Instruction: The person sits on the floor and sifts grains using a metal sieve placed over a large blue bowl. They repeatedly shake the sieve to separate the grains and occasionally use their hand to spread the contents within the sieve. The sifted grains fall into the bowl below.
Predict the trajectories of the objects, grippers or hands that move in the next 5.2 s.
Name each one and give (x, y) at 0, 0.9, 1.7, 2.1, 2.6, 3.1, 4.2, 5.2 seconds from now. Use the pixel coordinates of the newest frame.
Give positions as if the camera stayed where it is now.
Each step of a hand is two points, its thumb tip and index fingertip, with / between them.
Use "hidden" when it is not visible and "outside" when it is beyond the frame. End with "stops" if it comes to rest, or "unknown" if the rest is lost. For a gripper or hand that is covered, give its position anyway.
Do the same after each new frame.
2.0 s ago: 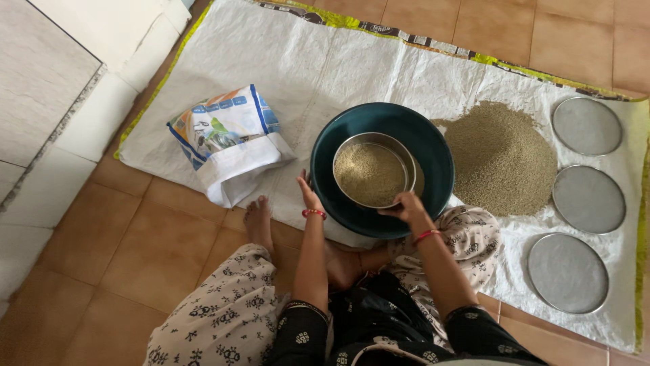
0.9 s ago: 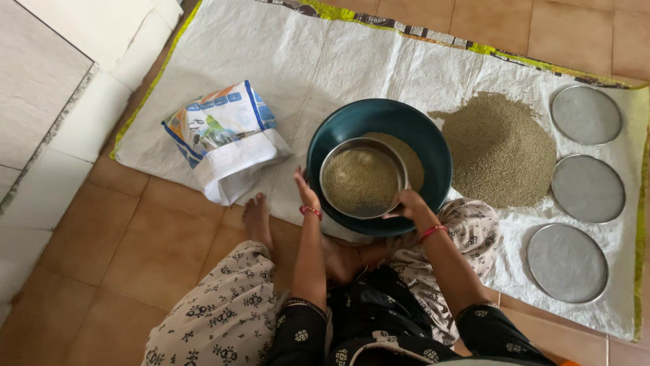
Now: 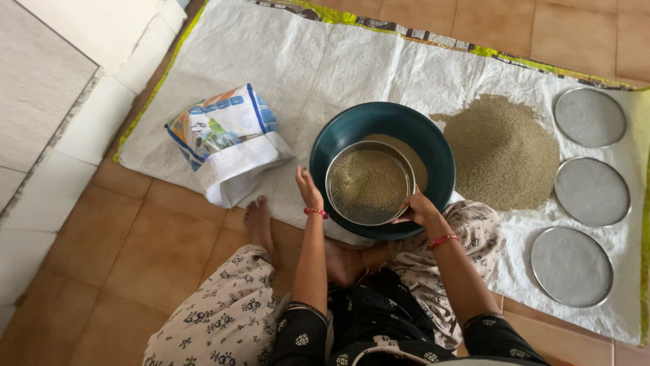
round metal sieve with grains: (370, 183) (375, 159) (378, 159) (379, 161) (368, 161) (368, 164) (382, 172) (380, 171)
left hand: (304, 171)/(297, 164) (329, 165)/(336, 157) (334, 159)/(328, 152) (335, 160)/(330, 154) (327, 163)/(321, 157) (329, 161)/(322, 153) (340, 166)/(336, 159) (338, 169)/(332, 161)
right hand: (403, 205)/(410, 179) (406, 182)/(428, 150) (383, 166)/(385, 154) (369, 156)/(373, 145) (408, 138)/(409, 133) (389, 173)/(392, 157) (356, 177)/(347, 173) (381, 177)/(366, 178)

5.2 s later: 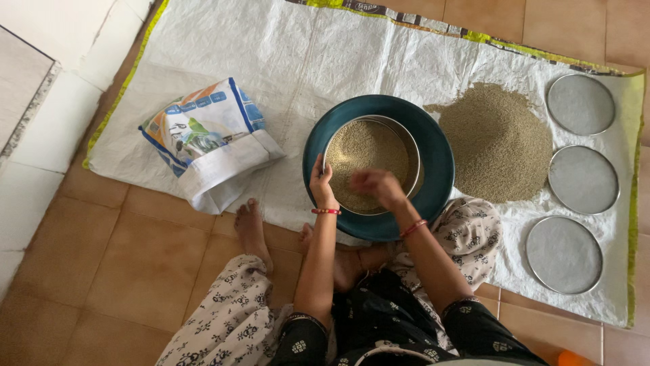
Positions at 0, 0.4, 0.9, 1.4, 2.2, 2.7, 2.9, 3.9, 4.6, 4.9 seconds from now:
round metal sieve with grains: (372, 165) (373, 168) (376, 172) (376, 170) (377, 169) (371, 163) (380, 170) (376, 164) (371, 149) (379, 154)
left hand: (328, 164)/(321, 155) (331, 165)/(325, 155) (335, 168)/(328, 158) (334, 167)/(327, 159) (334, 168)/(328, 161) (329, 167)/(323, 161) (336, 170)/(330, 163) (333, 169)/(327, 160) (336, 170)/(327, 169) (344, 166)/(333, 158)
right hand: (374, 173)/(359, 174) (390, 145)/(381, 134) (384, 144)/(380, 130) (351, 181)/(341, 180) (385, 151)/(378, 133) (357, 164)/(388, 144) (340, 158)/(359, 135) (332, 171)/(340, 140) (409, 163)/(436, 147) (422, 169)/(428, 144)

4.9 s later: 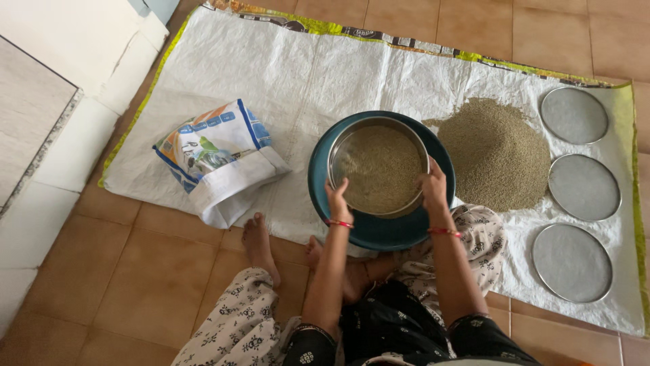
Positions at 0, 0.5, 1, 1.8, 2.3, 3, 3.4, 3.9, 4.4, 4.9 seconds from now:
round metal sieve with grains: (378, 166) (374, 179) (383, 184) (380, 180) (379, 179) (381, 183) (382, 183) (379, 180) (372, 176) (377, 195)
left hand: (344, 178)/(334, 172) (336, 186)/(328, 167) (345, 195)/(337, 172) (343, 193)/(334, 172) (343, 194)/(332, 173) (344, 196)/(336, 172) (345, 195)/(336, 173) (344, 195)/(333, 175) (328, 177)/(320, 168) (306, 186)/(300, 177)
right hand: (419, 178)/(424, 155) (388, 182)/(409, 157) (341, 185)/(351, 163) (342, 187)/(346, 156) (351, 174)/(361, 147) (344, 196)/(347, 168) (346, 182)/(354, 157) (353, 185)/(352, 159) (408, 182)/(409, 159) (420, 185)/(416, 171)

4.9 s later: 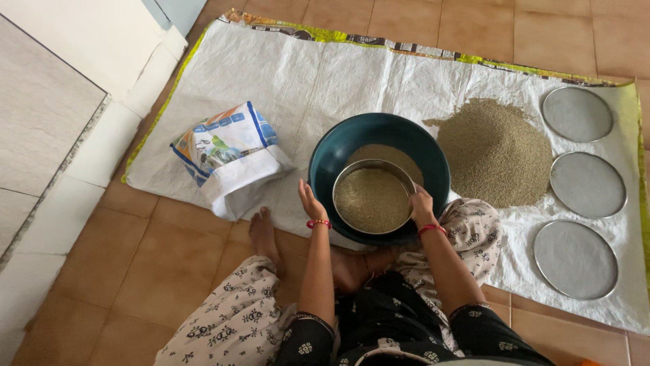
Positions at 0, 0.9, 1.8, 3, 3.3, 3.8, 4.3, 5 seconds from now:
round metal sieve with grains: (374, 196) (386, 179) (370, 197) (372, 185) (370, 197) (368, 198) (369, 200) (388, 179)
left hand: (304, 184)/(299, 177) (303, 185)/(302, 177) (300, 184)/(300, 176) (301, 189)/(302, 182) (299, 189)/(303, 180) (310, 187)/(297, 180) (307, 187)/(298, 181) (335, 171)/(340, 160)
right hand: (416, 186)/(412, 173) (422, 177)/(419, 166) (409, 184)/(406, 171) (409, 181)/(409, 171) (410, 182)/(408, 174) (409, 188)/(408, 174) (409, 190)/(408, 176) (425, 192)/(427, 169)

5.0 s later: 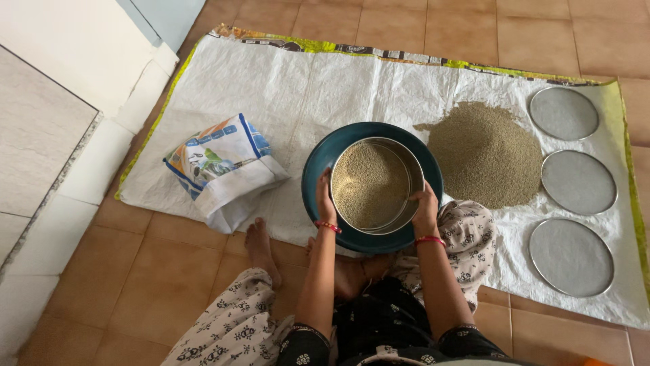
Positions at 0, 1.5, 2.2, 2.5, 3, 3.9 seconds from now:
round metal sieve with grains: (377, 185) (355, 165) (360, 182) (359, 176) (362, 169) (364, 170)
left hand: (323, 180)/(328, 168) (301, 174)/(302, 161) (325, 202)/(332, 200) (323, 190)/(321, 184) (330, 177)/(314, 166) (335, 178)/(317, 163)
right hand: (415, 196)/(416, 173) (402, 167)/(390, 149) (396, 160)/(393, 155) stops

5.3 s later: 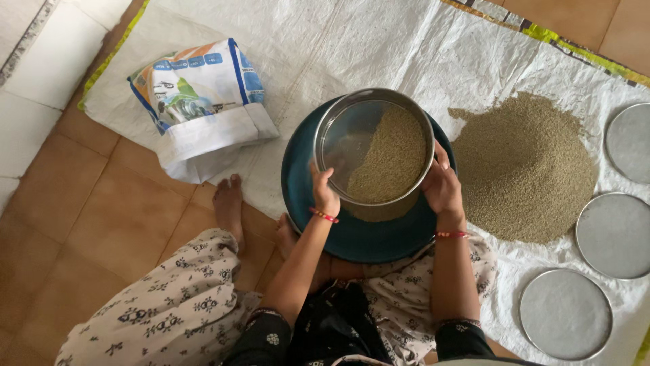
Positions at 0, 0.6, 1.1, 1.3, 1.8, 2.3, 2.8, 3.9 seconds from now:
round metal sieve with grains: (373, 147) (370, 191) (361, 199) (371, 178) (370, 183) (364, 192) (372, 185) (377, 174)
left hand: (330, 170)/(321, 150) (292, 156)/(280, 145) (296, 159)/(289, 151) (292, 158)/(285, 152) (292, 155)/(287, 152) (294, 153)/(289, 149) (329, 163)/(317, 145) (329, 158)/(325, 148)
right hand: (443, 163)/(427, 140) (414, 194)/(412, 168) (408, 194)/(409, 169) (410, 192)/(411, 165) (410, 192)/(409, 168) (406, 189)/(404, 163) (416, 188)/(415, 160) (446, 163)/(424, 153)

